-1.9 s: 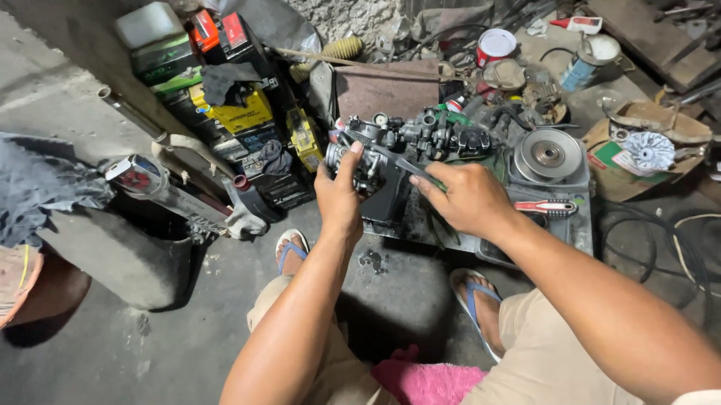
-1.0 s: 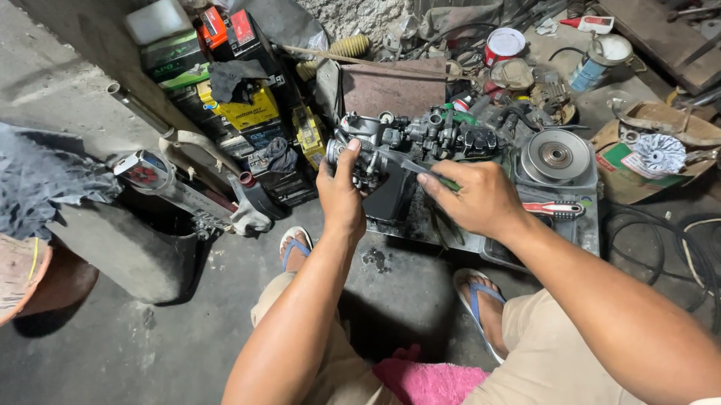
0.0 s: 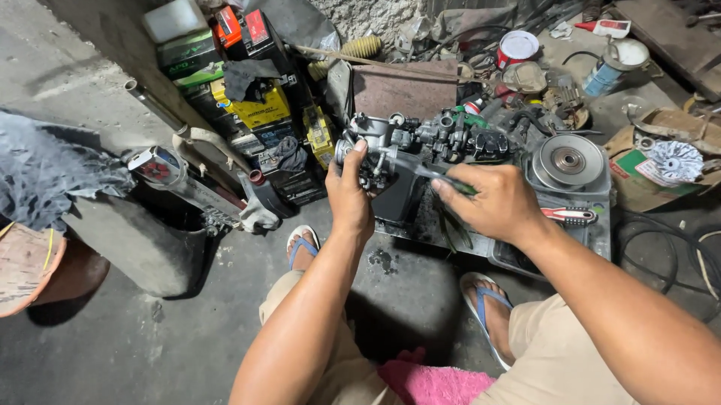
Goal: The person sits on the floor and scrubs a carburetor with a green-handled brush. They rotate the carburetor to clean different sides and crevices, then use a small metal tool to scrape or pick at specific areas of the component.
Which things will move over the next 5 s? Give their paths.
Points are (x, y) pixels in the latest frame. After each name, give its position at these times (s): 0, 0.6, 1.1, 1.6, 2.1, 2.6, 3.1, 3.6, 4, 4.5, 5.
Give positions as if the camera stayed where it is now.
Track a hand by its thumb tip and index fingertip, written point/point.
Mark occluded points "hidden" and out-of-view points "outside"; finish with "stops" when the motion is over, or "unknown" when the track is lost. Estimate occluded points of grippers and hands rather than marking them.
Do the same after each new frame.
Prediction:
green-handled brush: (421, 169) (432, 164) (435, 169) (437, 160) (447, 159) (446, 154) (444, 152) (434, 173) (426, 170) stops
left hand: (366, 138)/(356, 144) (362, 138)/(353, 143) (363, 136)/(353, 142) (369, 139)/(361, 145) (369, 139)/(356, 145) (373, 147)/(356, 147) (378, 148)/(355, 146) (372, 145)/(349, 143) (369, 138)/(352, 140) (380, 145)/(357, 142) (380, 148)/(364, 147)
right hand: (443, 184)/(449, 190) (450, 179)/(461, 184) (454, 179)/(462, 189) (455, 176)/(465, 172) (470, 170)/(478, 172) (468, 169)/(477, 168) (470, 169)/(477, 165) (457, 189)/(462, 186) (451, 186)/(453, 189) (449, 184)/(448, 195) (444, 184)/(443, 206)

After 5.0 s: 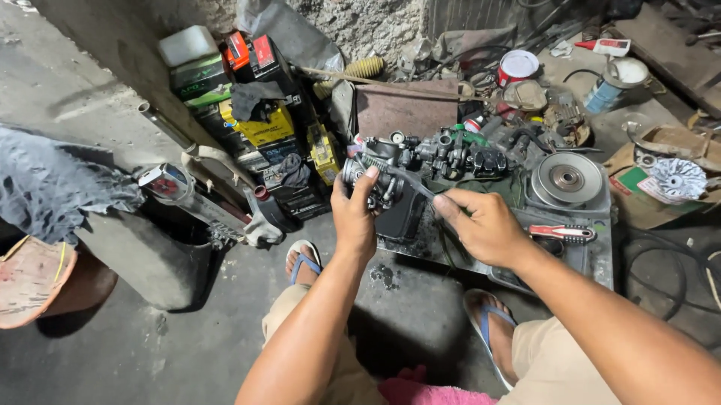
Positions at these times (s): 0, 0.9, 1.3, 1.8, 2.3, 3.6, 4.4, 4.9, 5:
silver carburetor: (373, 174) (372, 176) (365, 172) (367, 175) (370, 178) (355, 166) (358, 167) (349, 165) (348, 165)
green-handled brush: (421, 188) (424, 185) (427, 193) (435, 184) (423, 185) (405, 198) (400, 192) stops
left hand: (378, 168)/(364, 166) (367, 166)/(364, 165) (356, 165)/(356, 167) (362, 170)/(354, 169) (369, 172)/(359, 168) (338, 181)/(337, 166) (344, 180)/(340, 162) (337, 184)/(332, 163) (336, 183)/(332, 162)
right hand: (441, 201)/(440, 223) (444, 200)/(440, 208) (447, 203)/(444, 212) (454, 201)/(457, 196) (442, 207)/(444, 203) (424, 219)/(431, 211) (415, 211)/(423, 202) (421, 214)/(428, 209) (419, 215)/(428, 205)

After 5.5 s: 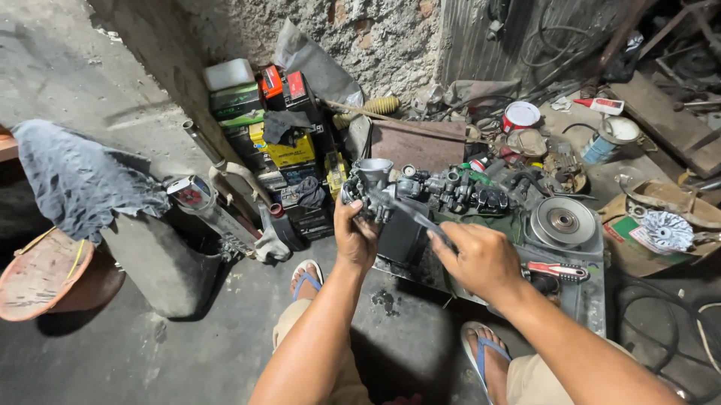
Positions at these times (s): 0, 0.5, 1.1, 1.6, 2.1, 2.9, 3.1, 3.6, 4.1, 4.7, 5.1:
green-handled brush: (420, 218) (416, 223) (416, 223) (414, 227) (416, 231) (424, 226) (424, 224) (419, 226) (427, 229) (419, 231) (451, 215)
left hand: (359, 206)/(355, 186) (359, 206)/(354, 188) (356, 204)/(351, 188) (353, 205)/(347, 187) (354, 206)/(348, 190) (357, 209)/(351, 191) (360, 209)/(352, 192) (360, 206)/(355, 191) (347, 196)/(354, 189) (341, 202)/(346, 199) (335, 193)/(346, 193)
right hand: (434, 238)/(442, 232) (430, 242)/(439, 236) (430, 243)/(440, 238) (429, 247)/(440, 241) (433, 247)/(443, 243) (441, 244)/(450, 240) (441, 241)/(450, 238) (437, 249)/(446, 244) (451, 249)/(458, 242) (438, 250)/(445, 242) (471, 236)/(476, 233)

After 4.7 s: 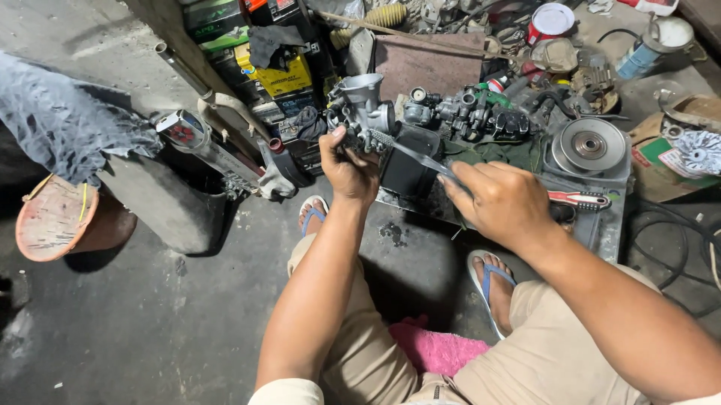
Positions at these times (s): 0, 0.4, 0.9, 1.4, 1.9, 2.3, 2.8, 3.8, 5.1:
silver carburetor: (360, 113) (356, 114) (355, 116) (356, 113) (363, 119) (369, 121) (371, 123) (370, 125) (380, 127)
green-handled brush: (427, 161) (464, 142) (448, 175) (445, 145) (449, 140) (452, 144) (459, 137) (448, 155) (460, 141)
left hand: (339, 132)/(345, 129) (331, 121)/(344, 120) (328, 115)/(350, 108) (321, 106)/(351, 105) (326, 108)/(358, 107) (349, 116)/(359, 117) (356, 116)/(360, 116) (342, 112)/(364, 115) (357, 106)/(371, 123)
right hand: (448, 181)/(456, 172) (485, 165)/(491, 161) (448, 193)/(450, 190) (462, 161)/(459, 150) (474, 155)/(471, 144) (468, 153)/(489, 160) (480, 142)/(501, 144) (467, 154)/(496, 192) (482, 144)/(503, 142)

